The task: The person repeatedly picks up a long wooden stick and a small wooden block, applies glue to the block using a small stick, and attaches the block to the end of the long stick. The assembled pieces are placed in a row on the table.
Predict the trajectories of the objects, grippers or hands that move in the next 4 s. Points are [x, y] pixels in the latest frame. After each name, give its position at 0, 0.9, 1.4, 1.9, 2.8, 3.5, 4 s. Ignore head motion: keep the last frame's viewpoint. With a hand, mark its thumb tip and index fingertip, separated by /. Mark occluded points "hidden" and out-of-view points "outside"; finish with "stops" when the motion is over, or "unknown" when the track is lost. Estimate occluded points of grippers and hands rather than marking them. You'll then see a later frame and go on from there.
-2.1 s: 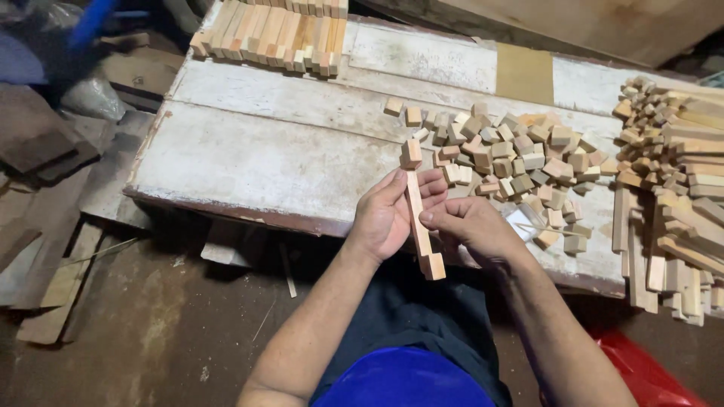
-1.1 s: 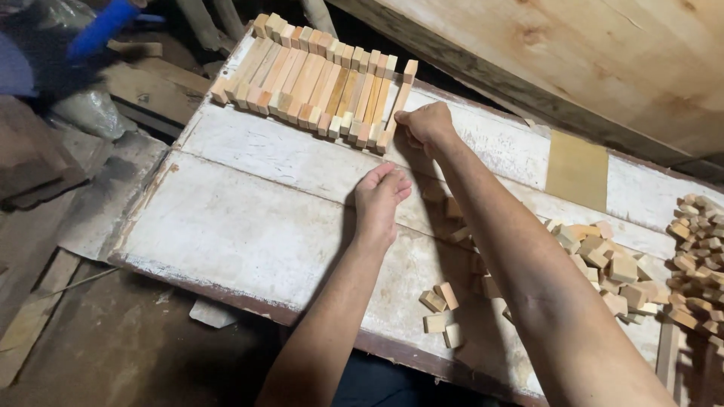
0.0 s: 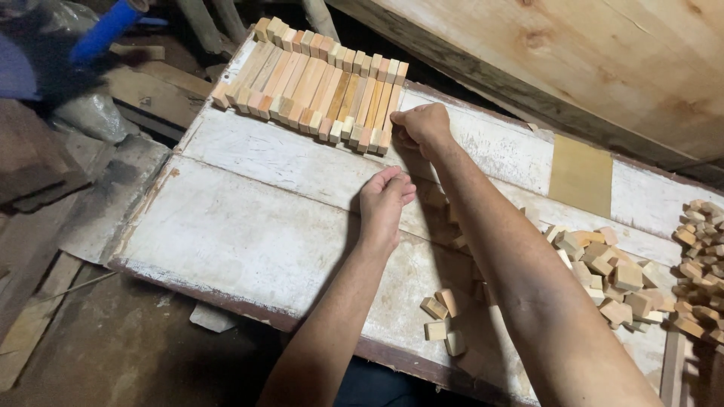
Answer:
wooden stick with two end blocks: [391, 107] [387, 139] stops
long wooden stick: hidden hidden hidden outside outside [470, 396] outside
left hand: [404, 177]/[398, 169] [556, 372]/[554, 345] outside outside outside/[549, 388] [483, 376]/[479, 362] [513, 398]/[514, 382]
right hand: [394, 113]/[401, 123] [573, 355]/[565, 341] outside outside outside outside [609, 402]/[637, 384]

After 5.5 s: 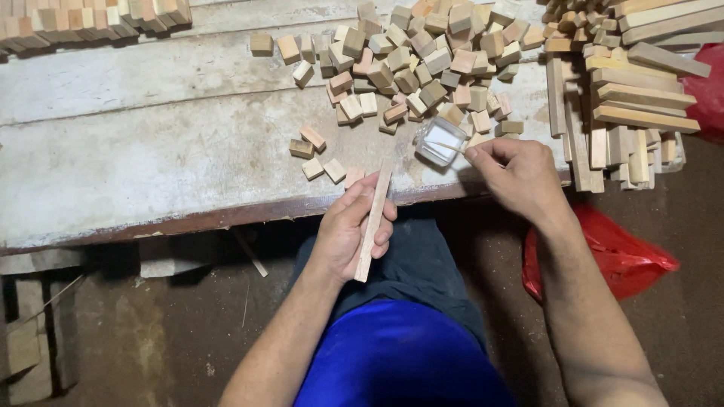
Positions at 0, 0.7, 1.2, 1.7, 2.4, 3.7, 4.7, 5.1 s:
long wooden stick: [373, 222] [383, 227] [384, 228] [385, 232] [387, 233] [377, 190] [380, 190] [368, 188]
thin glue applicator stick: [455, 149] [433, 183] [437, 176] [442, 187] [445, 183] [421, 247] [426, 259] [475, 175]
left hand: [372, 193]/[384, 176] [382, 199]/[399, 181] [382, 199]/[399, 181] [385, 201]/[402, 184] [386, 203]/[403, 184] [366, 160]/[382, 145] [369, 159]/[385, 143] [358, 156]/[375, 141]
right hand: [473, 153]/[468, 156] [455, 185]/[449, 183] [458, 180]/[455, 178] [456, 195]/[456, 185] [465, 189]/[462, 185] [430, 257]/[431, 245] [431, 272]/[430, 261] [479, 183]/[482, 170]

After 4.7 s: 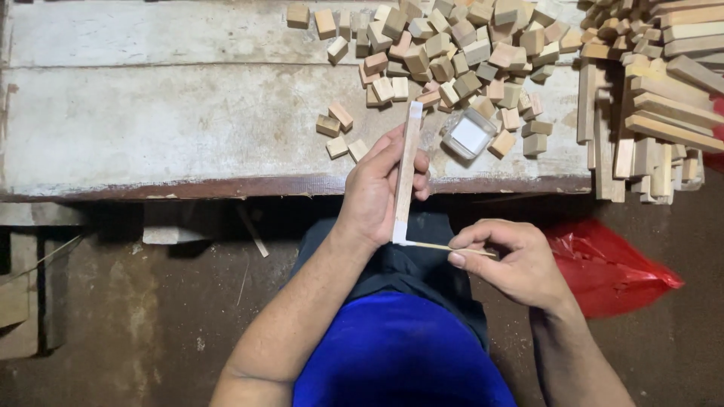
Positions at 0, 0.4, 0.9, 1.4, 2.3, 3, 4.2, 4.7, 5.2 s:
long wooden stick: [407, 173] [395, 169] [402, 167] [382, 164] [412, 161] [422, 183] [425, 197] [426, 205] [420, 242]
thin glue applicator stick: [446, 248] [503, 168] [486, 145] [493, 148] stops
small tan wooden block: hidden hidden hidden [427, 52] [443, 152] [452, 173] [455, 184] [457, 187] [451, 186]
left hand: [402, 139]/[418, 126] [391, 136]/[407, 123] [398, 127]/[413, 122] [374, 125]/[390, 118] [441, 180]/[421, 125] [458, 196]/[446, 154] [461, 206]/[451, 183] [458, 207]/[455, 192] [441, 180]/[455, 194]
right hand: [452, 260]/[453, 249] [509, 175]/[514, 163] [508, 122]/[517, 105] [425, 70]/[423, 57] [443, 158]/[450, 155] [460, 174]/[451, 136] [463, 187]/[459, 159] [459, 186]/[448, 168] [453, 182]/[445, 180]

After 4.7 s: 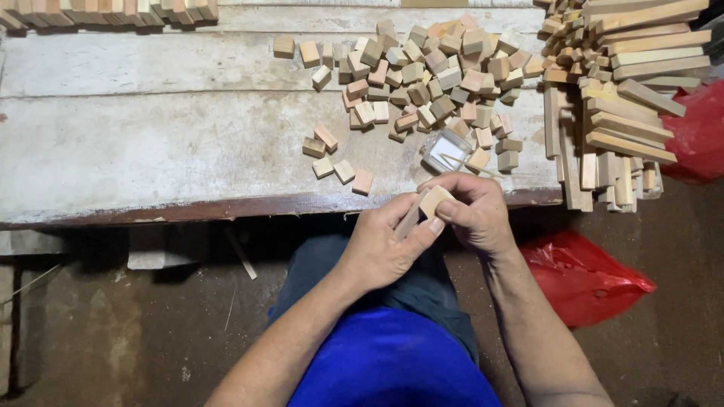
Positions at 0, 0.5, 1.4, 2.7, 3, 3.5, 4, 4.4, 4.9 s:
long wooden stick: [407, 220] [403, 256] [407, 249] [392, 206] [407, 243] [404, 258] [382, 225] stops
small tan wooden block: [436, 202] [431, 202] [425, 186] [365, 148] [364, 229] [358, 296] [371, 282] [369, 282] [365, 286]
small pale wooden block: hidden hidden hidden hidden hidden hidden hidden [498, 117] [456, 157]
left hand: [437, 221]/[434, 207] [420, 197]/[434, 209] [416, 183]/[431, 198] [364, 174]/[383, 155] [372, 183]/[413, 217] [407, 260]/[417, 240] [396, 209]/[394, 189] [391, 198]/[390, 175] [394, 205]/[396, 181]
right hand: [437, 202]/[427, 185] [432, 198]/[425, 197] [419, 181]/[419, 185] [401, 222]/[395, 219] [430, 260]/[432, 258] [460, 163]/[457, 158] [482, 123]/[493, 116] [478, 138]/[490, 103] [461, 180]/[467, 138]

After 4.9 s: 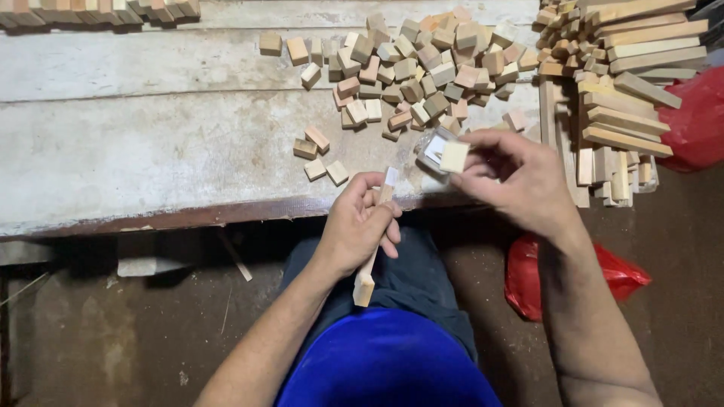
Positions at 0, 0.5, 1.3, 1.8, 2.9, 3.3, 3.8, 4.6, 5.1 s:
long wooden stick: [376, 232] [382, 232] [377, 246] [388, 261] [395, 265] [394, 266] [397, 273] [404, 269] [408, 261]
small tan wooden block: [363, 291] [366, 300] [359, 308] [368, 318] [381, 330] [381, 331] [382, 338] [393, 338] [401, 335]
small pale wooden block: [454, 157] [412, 193] [406, 203] [419, 210] [429, 213] [428, 217] [434, 224] [429, 208] [425, 195]
left hand: [391, 207]/[392, 182] [401, 213]/[403, 177] [412, 212]/[408, 189] [412, 213]/[422, 209] [411, 212]/[428, 220] [411, 214]/[426, 226] [418, 220]/[432, 236] [417, 208]/[430, 221] [413, 200]/[427, 212]
right hand: [459, 181]/[465, 138] [414, 210]/[419, 173] [411, 217]/[415, 183] [427, 201]/[416, 189] [435, 216]/[425, 194] [435, 222]/[426, 199] [435, 228]/[421, 209] [427, 203]/[416, 198] [418, 191]/[417, 197]

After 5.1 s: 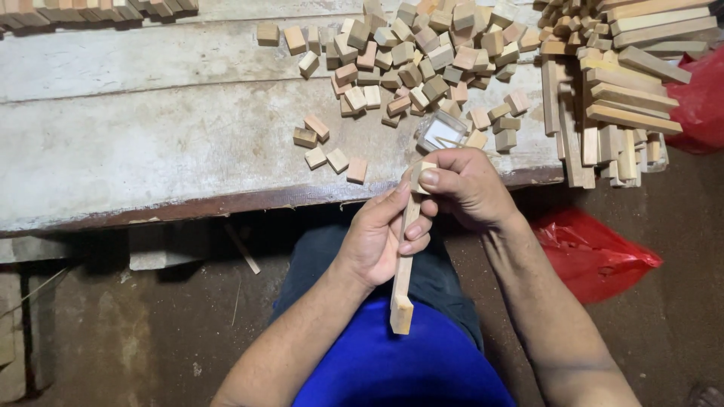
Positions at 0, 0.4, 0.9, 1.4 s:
long wooden stick: [407, 243] [408, 245] [410, 237] [405, 227]
small tan wooden block: [402, 315] [404, 318] [403, 311] [420, 288]
small pale wooden block: [423, 177] [424, 181] [421, 170] [415, 161]
right hand: [416, 173]/[415, 180] [417, 178]/[410, 179] [421, 164]/[418, 175] [455, 157]/[419, 167]

